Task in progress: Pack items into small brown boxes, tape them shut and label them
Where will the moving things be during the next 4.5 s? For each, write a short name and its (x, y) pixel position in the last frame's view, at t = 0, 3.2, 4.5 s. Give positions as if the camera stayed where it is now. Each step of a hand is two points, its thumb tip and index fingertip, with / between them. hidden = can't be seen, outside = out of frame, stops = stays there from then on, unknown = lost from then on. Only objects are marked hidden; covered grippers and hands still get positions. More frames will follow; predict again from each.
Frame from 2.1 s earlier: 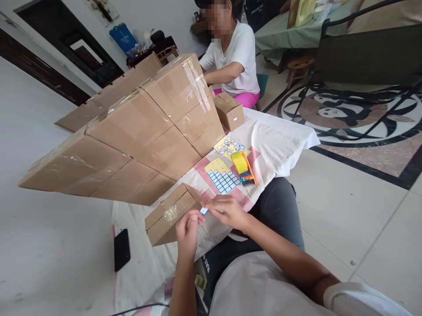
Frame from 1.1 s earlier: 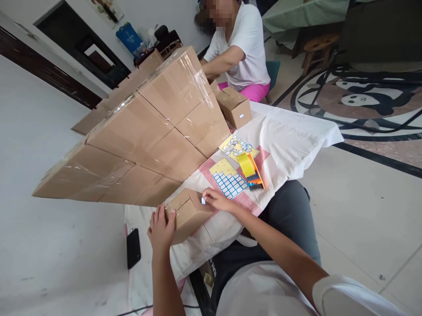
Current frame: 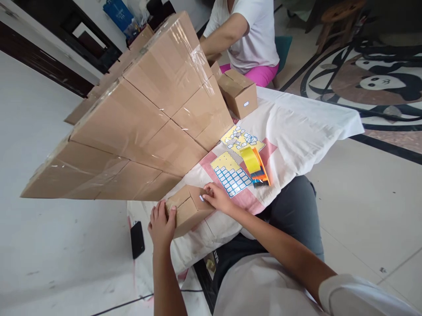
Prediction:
small brown cardboard box: (188, 210) (258, 111) (259, 111)
left hand: (172, 207)/(165, 200) (203, 236)/(199, 223) (141, 210)/(142, 205)
right hand: (204, 197)/(201, 194) (265, 122)/(285, 103) (157, 214)/(156, 212)

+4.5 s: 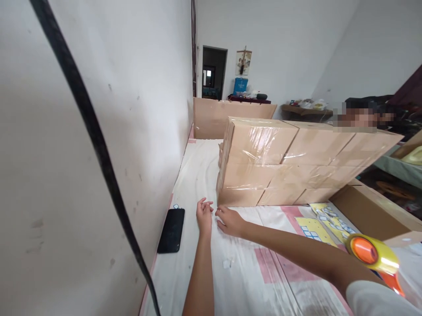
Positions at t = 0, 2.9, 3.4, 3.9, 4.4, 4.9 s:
small brown cardboard box: hidden hidden hidden (233, 220) (346, 312) outside
blue snack bag: hidden hidden hidden (264, 262) outside outside

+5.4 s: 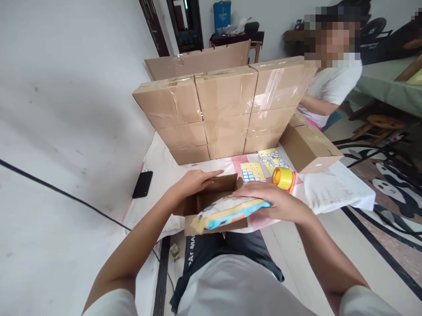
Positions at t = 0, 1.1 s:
blue snack bag: (231, 213) (211, 196)
left hand: (211, 181)/(220, 172) (208, 172)/(214, 170)
right hand: (254, 209)/(236, 198) (226, 193)/(222, 196)

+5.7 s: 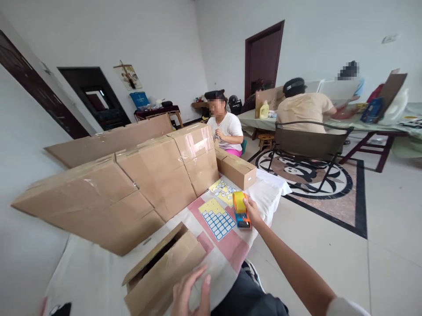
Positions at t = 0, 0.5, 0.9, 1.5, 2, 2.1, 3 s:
small brown cardboard box: (165, 272) (165, 272) (165, 272) (165, 272) (165, 272) (165, 272) (162, 261)
strip of clear tape: hidden (179, 246) (182, 249) (171, 264) (169, 263) (170, 266) (162, 251)
left hand: (204, 269)/(202, 265) (174, 247)/(179, 245) (180, 247)/(187, 246) (161, 253)/(163, 257) (159, 256)/(162, 260) (160, 259)/(162, 261) (171, 271)/(163, 253)
right hand: (242, 198)/(239, 205) (230, 217)/(229, 212) (187, 245)/(184, 249) (182, 279)/(175, 279) (174, 266)/(181, 274) (175, 267)/(185, 275) (168, 242)/(175, 244)

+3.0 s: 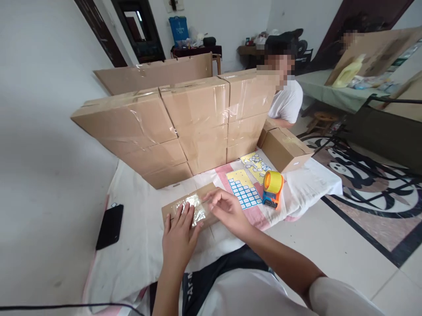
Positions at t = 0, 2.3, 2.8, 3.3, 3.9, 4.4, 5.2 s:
small brown cardboard box: (191, 211) (240, 225) (240, 225) (240, 225) (240, 225) (224, 216) (220, 210)
strip of clear tape: (196, 207) (227, 231) (205, 216) (205, 211) (204, 205) (203, 209) (207, 211)
right hand: (208, 206)/(214, 210) (234, 238)/(241, 233) (209, 221)/(220, 222) (212, 209)/(215, 210) (212, 211)/(211, 216) (214, 212)/(212, 214) (234, 232)/(230, 212)

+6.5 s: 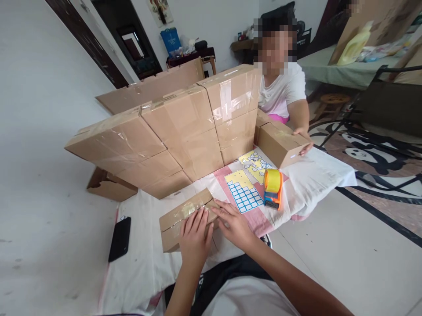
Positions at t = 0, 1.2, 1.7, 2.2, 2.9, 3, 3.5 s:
small brown cardboard box: (188, 219) (399, 279) (303, 149) (270, 141) hidden hidden hidden
strip of clear tape: (201, 209) (412, 268) (308, 136) (271, 130) hidden hidden hidden
small brown cardboard box: (110, 185) (110, 185) (110, 185) (110, 185) (105, 182) (105, 182) (97, 192)
left hand: (210, 224)/(210, 211) (228, 232)/(233, 224) (205, 252)/(211, 241) (133, 234)/(132, 224) (106, 190)/(103, 188) (106, 191)/(103, 190) (90, 202)/(95, 197)
right hand: (221, 220)/(209, 209) (401, 292)/(406, 231) (304, 158)/(330, 144) unknown

